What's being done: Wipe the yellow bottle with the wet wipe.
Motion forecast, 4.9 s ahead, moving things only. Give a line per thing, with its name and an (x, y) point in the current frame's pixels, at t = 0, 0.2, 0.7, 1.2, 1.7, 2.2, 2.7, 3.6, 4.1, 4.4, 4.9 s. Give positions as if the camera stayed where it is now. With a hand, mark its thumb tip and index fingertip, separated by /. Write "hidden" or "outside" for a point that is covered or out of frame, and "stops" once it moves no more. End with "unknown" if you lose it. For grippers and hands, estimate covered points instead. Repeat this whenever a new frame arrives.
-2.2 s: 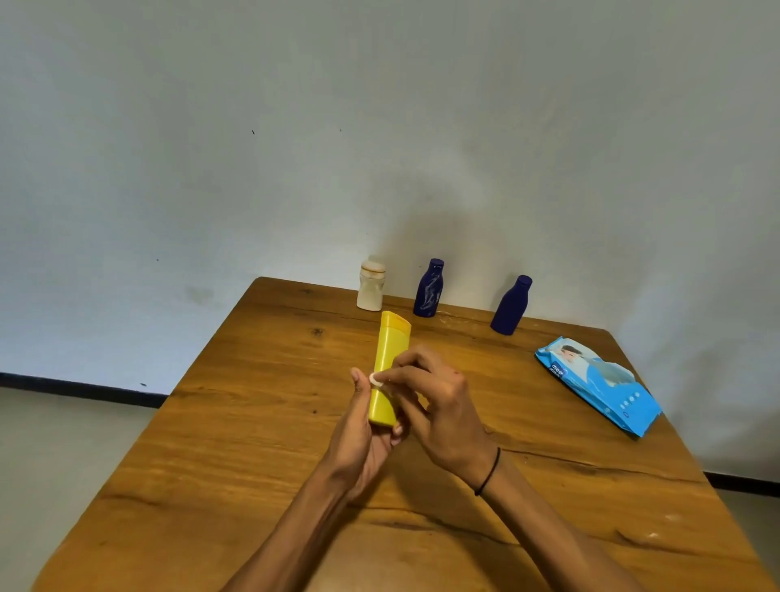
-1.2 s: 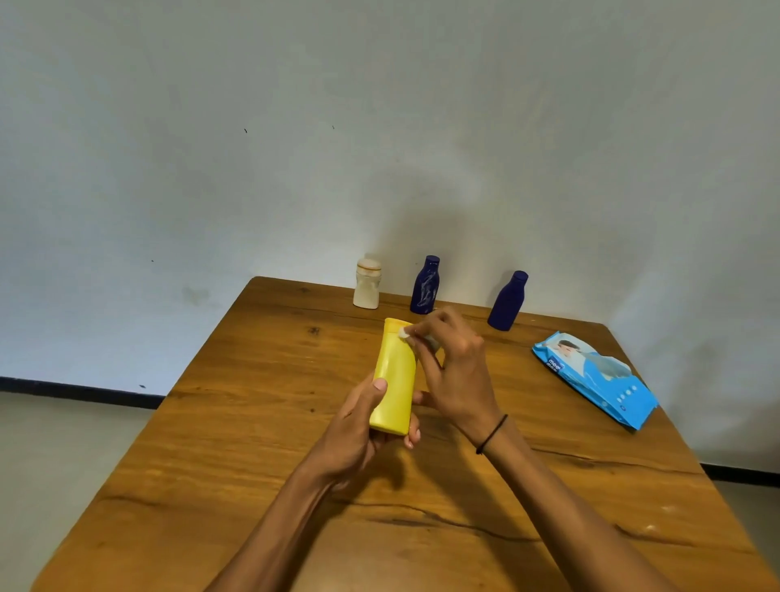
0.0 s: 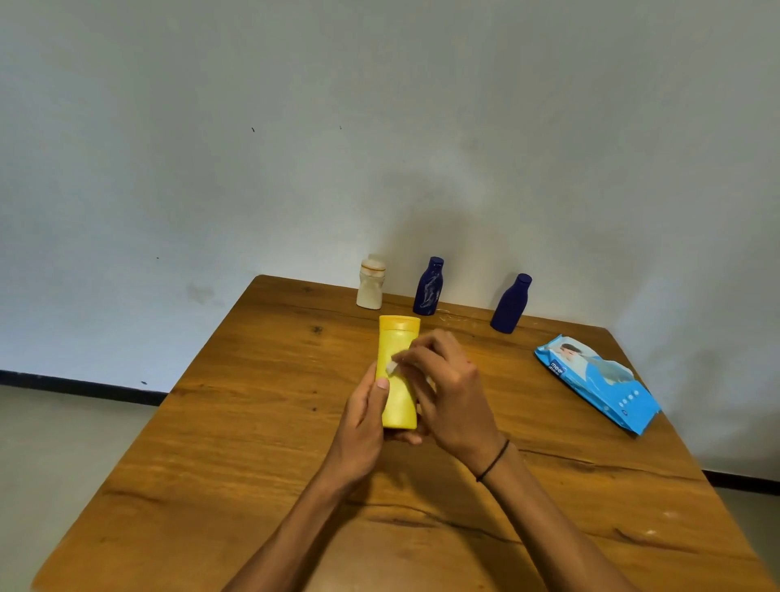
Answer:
white wet wipe: (391, 367) (406, 325) (383, 406) (388, 347) (375, 404) (403, 338) (412, 325) (372, 379) (399, 334) (381, 388) (397, 359)
left hand: (388, 376)/(400, 360) (389, 380)/(400, 360) (351, 377)/(393, 366) (361, 375)/(398, 357) (382, 376)/(406, 376) (386, 370)/(388, 345) (393, 372)/(410, 369) (342, 376)/(383, 354) (390, 372)/(405, 363) (363, 369)/(405, 369) (387, 378)/(408, 367)
right hand: (403, 366)/(401, 358) (414, 325)/(413, 318) (400, 406)/(390, 397) (397, 351)/(396, 341) (388, 404)/(383, 394) (410, 346)/(412, 337) (420, 332)/(421, 325) (380, 381)/(381, 373) (408, 337)/(407, 327) (393, 391)/(384, 378) (406, 369)/(403, 353)

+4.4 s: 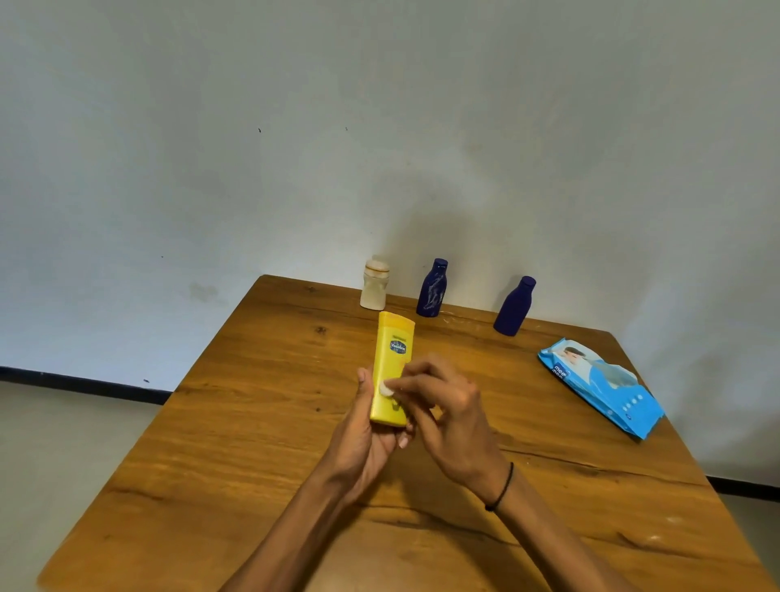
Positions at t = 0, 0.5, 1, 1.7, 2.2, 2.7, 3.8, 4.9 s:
yellow lotion bottle: (392, 369) (408, 376) (395, 367) (397, 368) (384, 360) (402, 375) (407, 375) (397, 373)
white wet wipe: (386, 389) (403, 360) (387, 426) (429, 349) (383, 395) (407, 342) (434, 357) (419, 361)
left hand: (369, 370)/(410, 371) (392, 379)/(414, 369) (381, 370)/(405, 371) (385, 371)/(403, 354) (365, 353)/(379, 332) (400, 364)/(420, 387) (401, 373)/(419, 361) (389, 363)/(411, 374)
right hand: (399, 393)/(390, 379) (412, 371)/(409, 354) (403, 422)/(388, 418) (423, 341)/(424, 335) (393, 400)/(389, 387) (424, 352)/(419, 332) (430, 335)/(422, 336) (419, 340)/(403, 348)

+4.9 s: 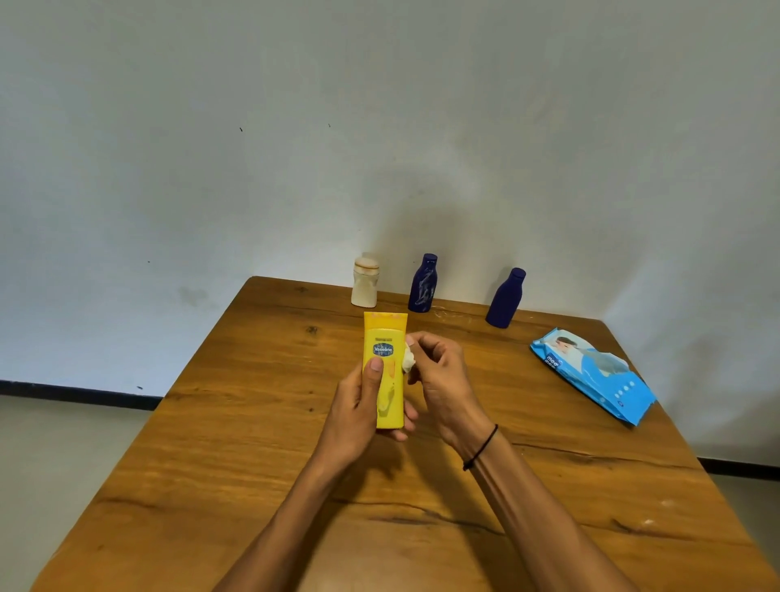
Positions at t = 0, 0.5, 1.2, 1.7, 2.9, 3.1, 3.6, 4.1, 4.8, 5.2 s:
yellow lotion bottle: (386, 370) (391, 375) (380, 376) (377, 370) (353, 364) (361, 361) (382, 358) (395, 377) (389, 389) (399, 377)
white wet wipe: (408, 358) (421, 338) (388, 376) (404, 381) (392, 394) (396, 387) (405, 371) (423, 363) (398, 352) (426, 338)
left hand: (377, 361)/(401, 371) (387, 370)/(399, 367) (374, 371)/(388, 374) (370, 366)/(383, 369) (363, 355)/(376, 334) (366, 355)/(392, 336) (393, 362)/(372, 326) (403, 401)/(397, 343) (399, 403)/(409, 400) (403, 400)/(403, 356)
right hand: (408, 336)/(392, 345) (400, 329)/(397, 341) (390, 367)/(381, 378) (383, 383)/(383, 392) (378, 387)/(380, 406) (379, 371)/(380, 409) (387, 357)/(385, 378) (407, 347)/(406, 345) (400, 336)/(382, 327) (411, 322)/(404, 325)

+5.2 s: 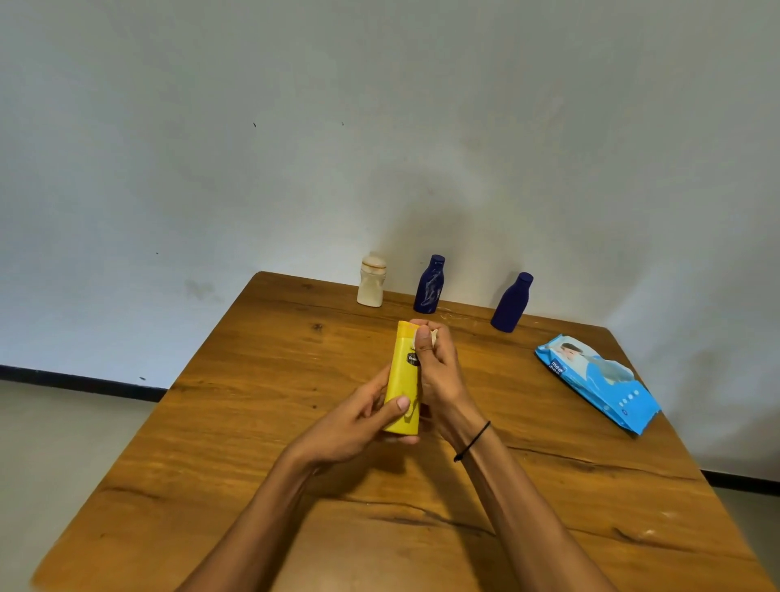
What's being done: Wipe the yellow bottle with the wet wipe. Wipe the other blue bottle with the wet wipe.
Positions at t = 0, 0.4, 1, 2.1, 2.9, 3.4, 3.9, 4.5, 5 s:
yellow lotion bottle: (406, 377) (400, 371) (407, 372) (489, 266) (485, 278) stops
white wet wipe: (433, 339) (423, 364) (444, 357) hidden hidden hidden hidden (430, 288) (437, 298)
dark blue bottle: (430, 286) (430, 286) (430, 286) (430, 286) (430, 286) (431, 283) (427, 282) (391, 342) (385, 339)
left hand: (409, 400)/(410, 357) (403, 390)/(378, 344) (400, 389)/(408, 360) (389, 409)/(410, 346) (390, 409)/(402, 345) (389, 410)/(403, 345) (403, 390)/(395, 341) (371, 342)/(399, 358) (364, 345)/(392, 358)
right hand: (419, 323)/(411, 325) (402, 355)/(411, 349) (444, 340)/(428, 333) (492, 270)/(494, 261) (479, 286)/(489, 269) (432, 255)/(447, 252) (432, 254)/(446, 252) (402, 292)/(412, 296) (421, 291)/(434, 288)

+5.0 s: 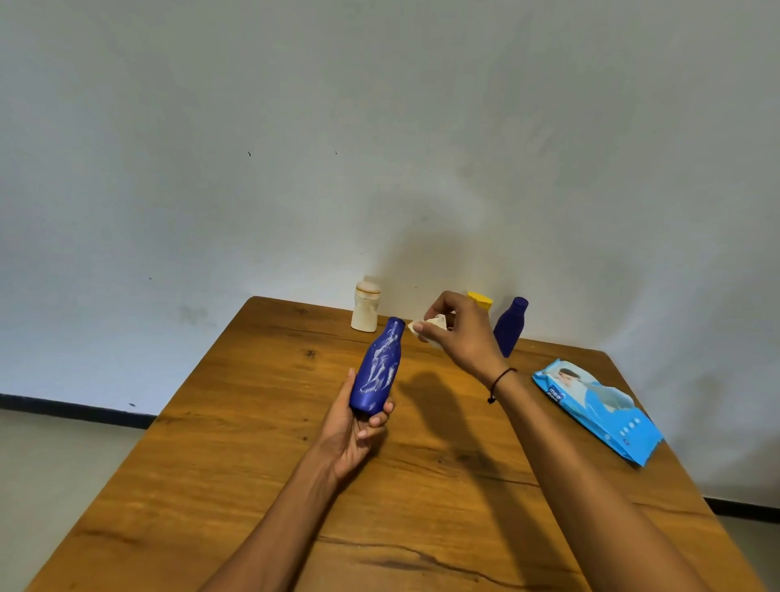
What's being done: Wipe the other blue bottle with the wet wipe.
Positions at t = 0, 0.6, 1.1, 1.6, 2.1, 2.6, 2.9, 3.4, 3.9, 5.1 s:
white wet wipe: (430, 326) (405, 315) (403, 329) (390, 362) (395, 366) (387, 381) (407, 342) (405, 348) (388, 401) (395, 383)
dark blue bottle: (378, 369) (391, 375) (399, 382) (400, 386) (403, 383) (396, 377) (401, 385) (398, 381) (394, 380) (399, 376)
left hand: (356, 374)/(386, 387) (366, 377)/(393, 391) (382, 378)/(399, 387) (383, 382)/(405, 396) (381, 384)/(405, 397) (372, 385)/(403, 397) (378, 389)/(408, 401) (373, 387)/(405, 397) (369, 387)/(403, 405) (371, 389)/(408, 379)
right hand: (414, 319)/(427, 316) (410, 327)/(413, 314) (415, 360)/(404, 323) (408, 404)/(396, 367) (411, 398)/(406, 366) (399, 410)/(392, 379) (416, 377)/(417, 337) (417, 375)/(412, 338) (408, 420)/(395, 389) (396, 410)/(397, 371)

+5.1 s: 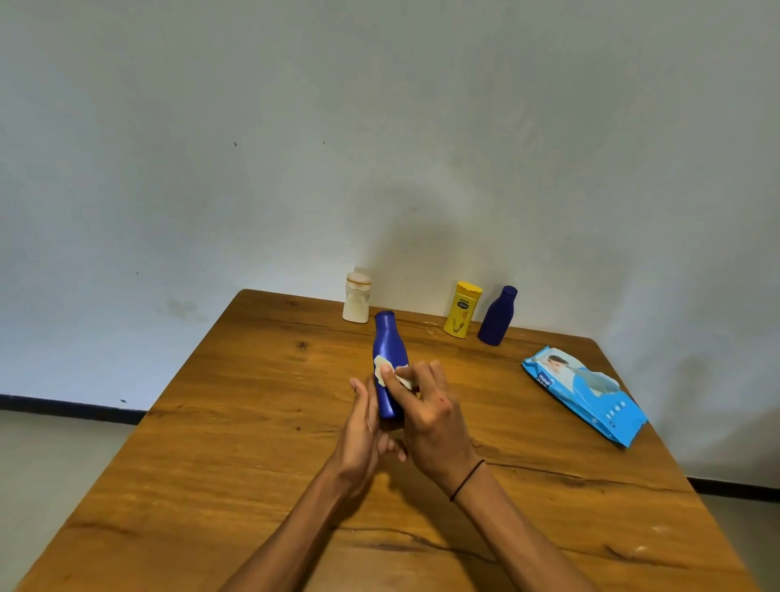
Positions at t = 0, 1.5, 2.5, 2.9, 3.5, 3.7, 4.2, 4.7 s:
white wet wipe: (386, 371) (431, 345) (396, 319) (386, 362) (399, 338) (389, 395) (388, 409) (384, 395)
left hand: (363, 377)/(400, 367) (368, 377)/(410, 404) (373, 378)/(412, 399) (373, 379)/(406, 384) (369, 382)/(406, 399) (357, 384)/(396, 400) (356, 371)/(391, 393) (367, 369)/(393, 381)
right hand: (388, 397)/(389, 359) (442, 342)/(435, 319) (406, 345)/(401, 317) (387, 388)/(390, 361) (403, 358)/(403, 332) (400, 405)/(388, 386) (401, 421)/(387, 397) (400, 408)/(387, 383)

